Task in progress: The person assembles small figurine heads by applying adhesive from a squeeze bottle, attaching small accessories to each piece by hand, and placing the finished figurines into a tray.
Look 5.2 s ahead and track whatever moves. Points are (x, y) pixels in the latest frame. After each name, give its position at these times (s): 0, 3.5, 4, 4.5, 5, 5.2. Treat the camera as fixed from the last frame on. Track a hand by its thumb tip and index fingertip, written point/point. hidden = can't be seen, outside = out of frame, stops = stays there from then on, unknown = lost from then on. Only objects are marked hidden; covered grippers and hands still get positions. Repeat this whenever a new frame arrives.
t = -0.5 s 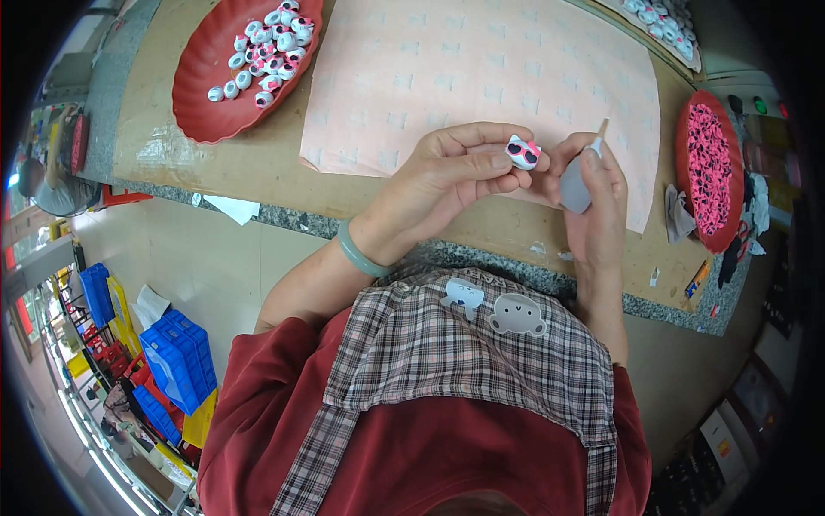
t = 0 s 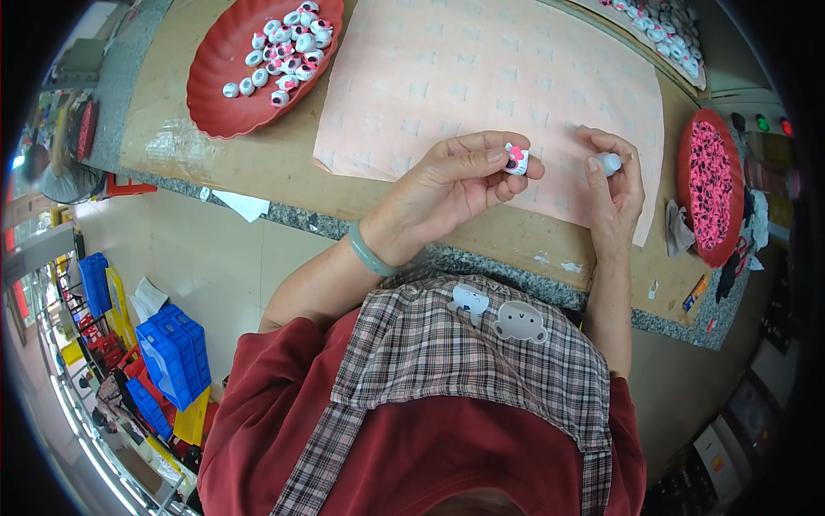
small translucent glue squeeze bottle: (606, 164) (622, 182) stops

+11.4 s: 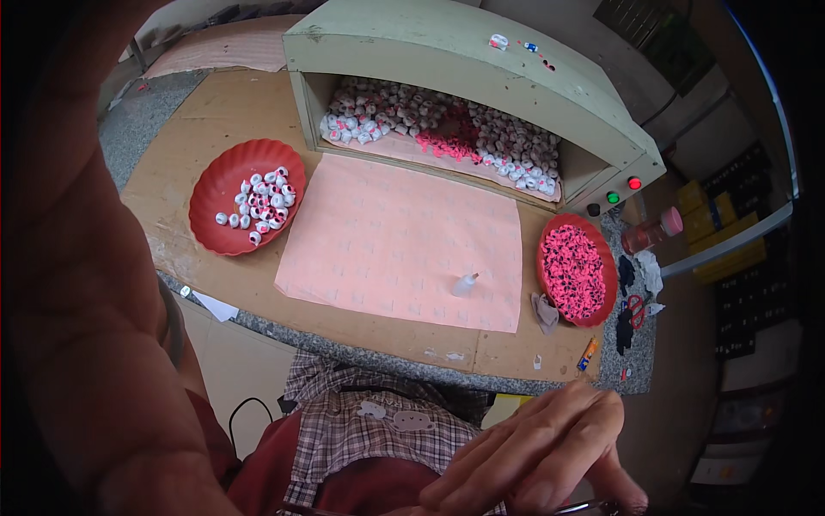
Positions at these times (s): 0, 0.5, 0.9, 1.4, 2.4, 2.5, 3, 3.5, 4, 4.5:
small translucent glue squeeze bottle: (464, 285) (464, 285) (464, 285) (464, 285) (464, 285) (464, 285) (462, 274) (464, 261) (460, 253) hidden
left hand: (151, 458)/(137, 473) (155, 446)/(137, 455) (207, 445)/(194, 460) unknown
right hand: (655, 503)/(526, 514) (641, 487)/(548, 462) (674, 395)/(625, 304) (654, 340)/(597, 246) (483, 295)/(488, 268) (489, 295)/(496, 270) (470, 296)/(468, 265) (459, 295)/(458, 273) (454, 294)/(457, 273) unknown

